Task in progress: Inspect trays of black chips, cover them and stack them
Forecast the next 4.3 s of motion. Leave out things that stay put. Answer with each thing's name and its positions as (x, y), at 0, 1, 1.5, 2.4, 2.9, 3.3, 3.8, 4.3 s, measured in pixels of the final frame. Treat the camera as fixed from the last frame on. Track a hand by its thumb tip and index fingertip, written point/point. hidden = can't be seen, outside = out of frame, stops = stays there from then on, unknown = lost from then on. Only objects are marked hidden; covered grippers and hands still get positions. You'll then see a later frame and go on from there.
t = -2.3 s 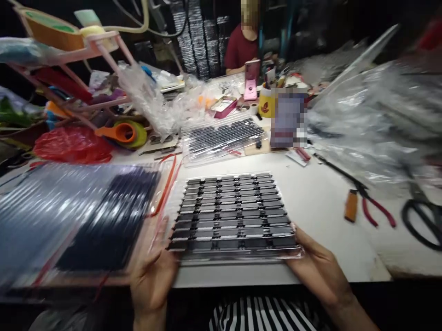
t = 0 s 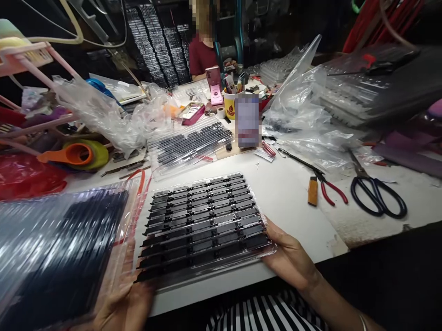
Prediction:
left hand: (122, 285)/(122, 249) (127, 271)/(142, 240) (137, 270)/(143, 240) (142, 273)/(144, 244) (141, 274)/(142, 245) (140, 271)/(142, 242) (143, 272)/(143, 245) (145, 270)/(148, 250)
right hand: (264, 225)/(251, 206) (273, 215)/(262, 204) (272, 218)/(265, 205) (274, 224)/(265, 207) (271, 223)/(260, 211) (272, 223)/(260, 216) (272, 224)/(259, 217) (276, 227)/(261, 234)

